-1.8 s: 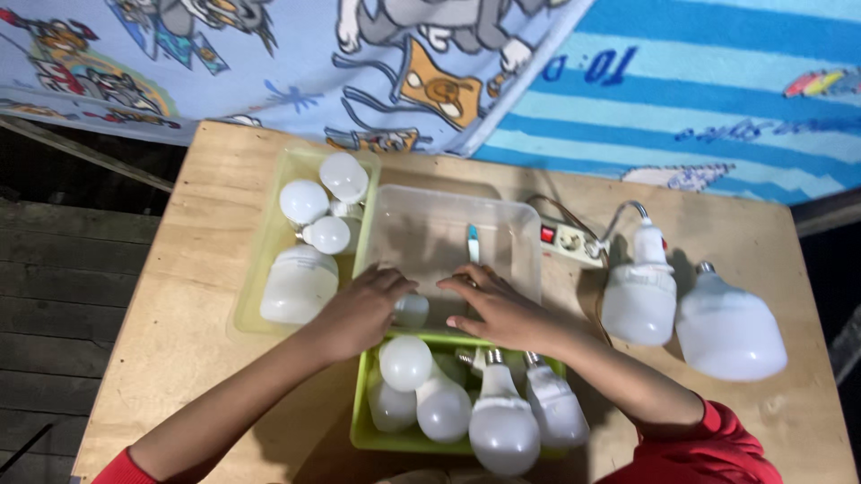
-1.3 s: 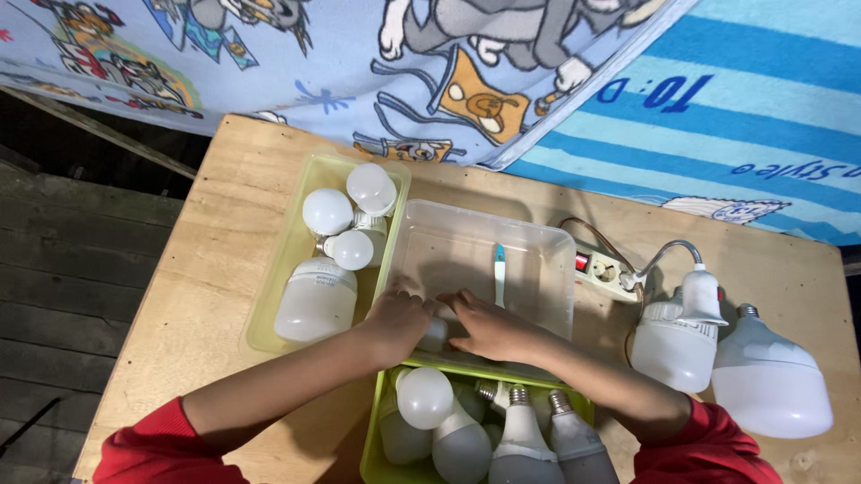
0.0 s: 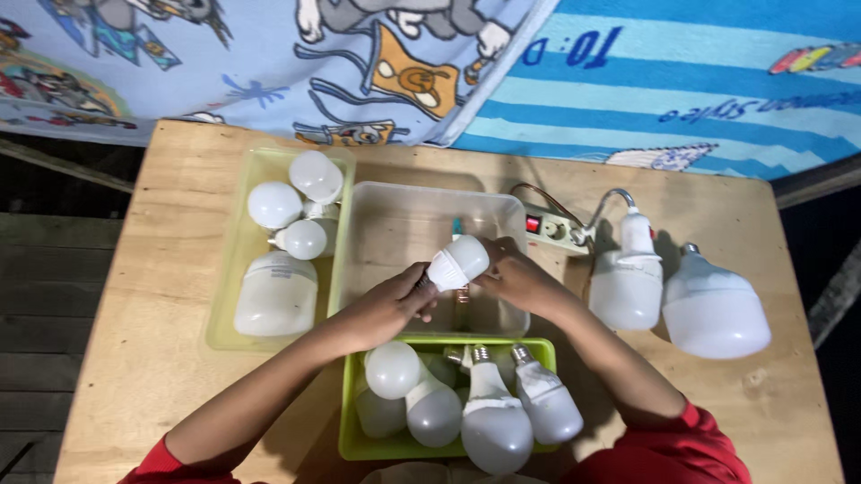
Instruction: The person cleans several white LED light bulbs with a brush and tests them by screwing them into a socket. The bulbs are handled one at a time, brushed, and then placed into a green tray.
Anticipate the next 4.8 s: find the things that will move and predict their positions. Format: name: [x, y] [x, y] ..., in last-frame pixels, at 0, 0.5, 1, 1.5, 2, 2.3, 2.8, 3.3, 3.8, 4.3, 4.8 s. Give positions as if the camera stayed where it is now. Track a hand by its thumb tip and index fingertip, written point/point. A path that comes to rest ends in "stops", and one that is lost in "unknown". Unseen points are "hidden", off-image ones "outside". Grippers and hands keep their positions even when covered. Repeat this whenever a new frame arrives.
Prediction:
small white cylindrical LED bulb: [457, 263] [459, 271] [456, 275] [448, 266] [461, 297] [466, 323] [481, 336] [473, 330] [470, 343] [476, 341] [473, 333]
paintbrush with white and teal handle: [461, 286] [449, 245] [446, 239] [511, 253] [597, 351] [685, 350] [699, 365] [583, 336] [660, 345] [651, 329] [589, 342]
left hand: [432, 287]/[436, 282] [431, 293]/[450, 297] [430, 303]/[449, 298] [430, 307]/[446, 292] [442, 348]/[443, 325] [443, 370]/[453, 346] [452, 382]/[462, 354] [451, 372]/[460, 339] [457, 397]/[456, 320] [463, 398]/[454, 317] [458, 386]/[456, 307]
right hand: [474, 279]/[469, 249] [445, 291]/[440, 283] [453, 291]/[443, 282] [491, 278]/[485, 259] [535, 346]/[538, 317] [588, 290]/[606, 282] [599, 292]/[622, 280] [538, 309]/[535, 291] [575, 300]/[589, 282] [568, 286]/[586, 271] [539, 323]/[535, 300]

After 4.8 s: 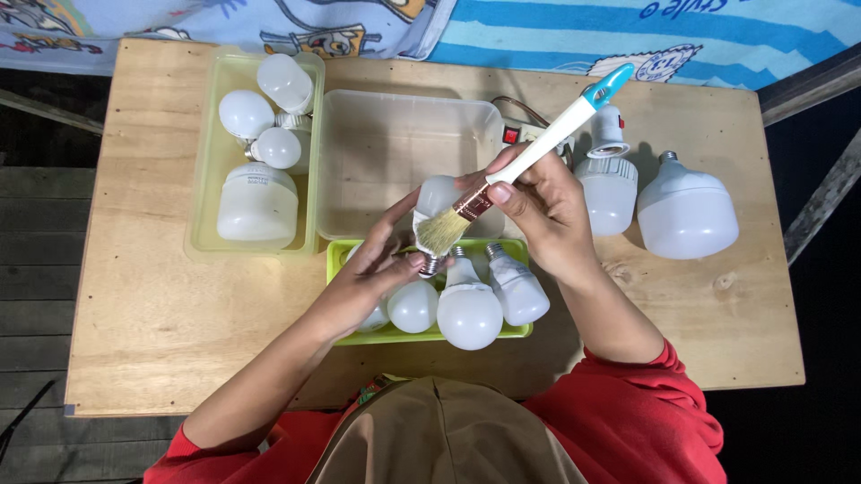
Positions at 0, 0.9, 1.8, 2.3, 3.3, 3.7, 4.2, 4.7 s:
small white cylindrical LED bulb: [437, 212] [437, 224] [432, 213] [420, 219] [436, 216] stops
paintbrush with white and teal handle: [527, 157] [568, 148] [530, 175] [570, 151] [592, 147] [570, 150] [532, 172] [514, 178]
left hand: [422, 261]/[421, 191] [425, 268]/[423, 202] [427, 268]/[420, 212] [423, 262]/[413, 208] [424, 260]/[417, 202] [433, 264]/[427, 205] [436, 270]/[422, 201] [439, 275]/[420, 201]
right hand: [496, 186]/[493, 166] [507, 182]/[516, 156] [489, 220]/[492, 191] [517, 181]/[525, 159] [536, 165]/[547, 144] [515, 176]/[521, 154] [488, 209]/[493, 184] [478, 225]/[479, 195]

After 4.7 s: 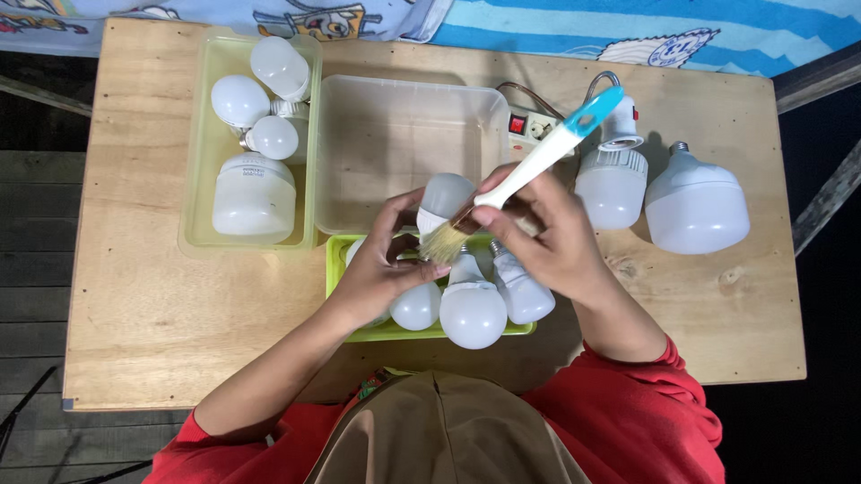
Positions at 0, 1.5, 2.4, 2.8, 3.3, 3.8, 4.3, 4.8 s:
small white cylindrical LED bulb: [444, 208] [447, 218] [441, 240] [439, 241] [443, 242] [448, 244] stops
paintbrush with white and teal handle: [525, 172] [560, 162] [575, 165] [580, 165] [544, 161] [534, 157] [569, 139] [616, 130]
left hand: [444, 271]/[425, 193] [450, 275]/[430, 196] [436, 264]/[432, 211] [428, 255]/[429, 213] [425, 259]/[439, 214] [428, 259]/[440, 217] [425, 257]/[434, 213] [435, 262]/[441, 216]
right hand: [486, 220]/[488, 190] [502, 204]/[510, 178] [531, 207]/[532, 183] [530, 208]/[532, 189] [508, 211]/[509, 183] [500, 203]/[500, 175] [526, 176]/[528, 157] [548, 154]/[562, 134]

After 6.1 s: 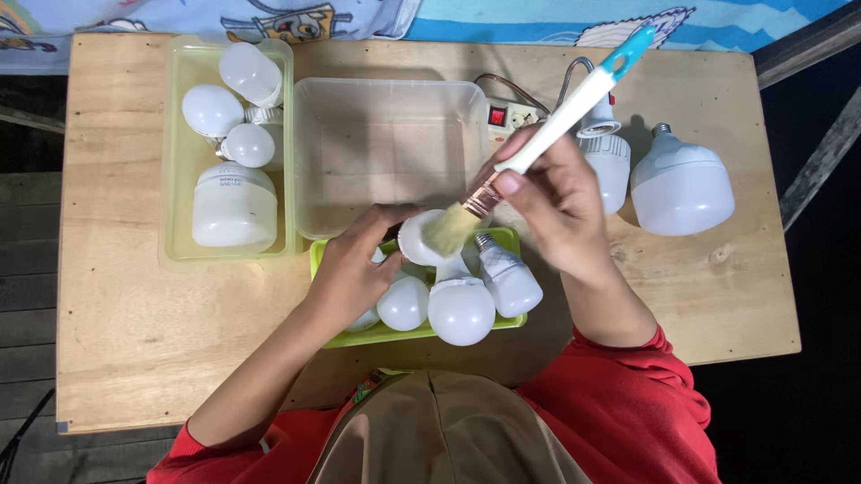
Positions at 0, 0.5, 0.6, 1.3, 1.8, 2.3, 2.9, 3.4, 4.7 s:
small white cylindrical LED bulb: [425, 237] [410, 211] [409, 213] [386, 210] [392, 182] [400, 190] [416, 173] [506, 205] [596, 180]
paintbrush with white and teal handle: [541, 140] [547, 127] [556, 115] [409, 176] hidden hidden [455, 168] [455, 168] hidden
left hand: [402, 256]/[415, 210] [419, 256]/[392, 194] [418, 257]/[391, 194] [368, 243]/[364, 177] [359, 203]/[380, 158] [368, 207]/[392, 168] [367, 200]/[401, 144] [466, 213]/[493, 175] [565, 134]/[568, 130]
right hand: [503, 178]/[503, 154] [503, 162]/[510, 139] [508, 144]/[515, 124] [427, 191]/[421, 174] [420, 195]/[409, 187] [411, 191]/[408, 188] [464, 186]/[427, 149] [514, 246]/[524, 192] [571, 211]/[619, 186]

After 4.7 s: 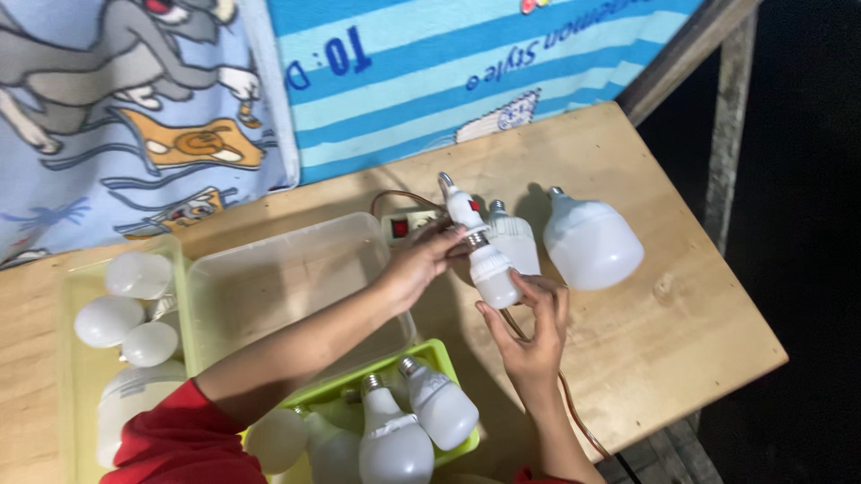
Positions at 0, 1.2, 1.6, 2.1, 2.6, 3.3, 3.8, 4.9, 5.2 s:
small white cylindrical LED bulb: [492, 273] [487, 269] [486, 263] [485, 261] [484, 256] [483, 252] [482, 254] [483, 265] [485, 264]
right hand: [482, 306]/[512, 274] [471, 304]/[510, 265] [472, 297]/[512, 248] [488, 276]/[510, 242] [481, 274]/[505, 236] [475, 279]/[508, 235] [463, 290]/[509, 231] [468, 290]/[499, 238] [476, 283]/[508, 231]

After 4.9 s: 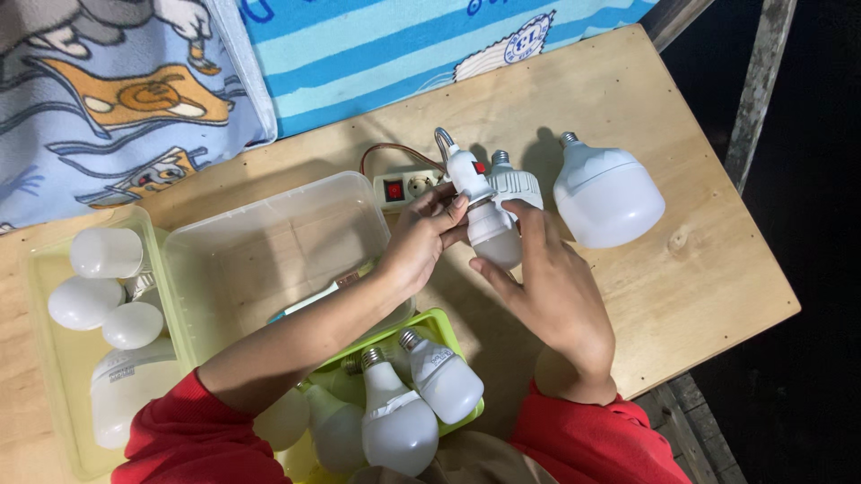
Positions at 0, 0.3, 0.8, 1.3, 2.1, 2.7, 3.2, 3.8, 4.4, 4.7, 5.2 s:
right hand: [477, 262]/[511, 203] [486, 255]/[522, 194] [480, 259]/[516, 207] [467, 268]/[509, 205] [456, 262]/[510, 204] [465, 239]/[505, 199] [461, 241]/[506, 207] [458, 239]/[500, 201] [458, 243]/[494, 204] [494, 207]/[498, 168] [485, 208]/[488, 173]

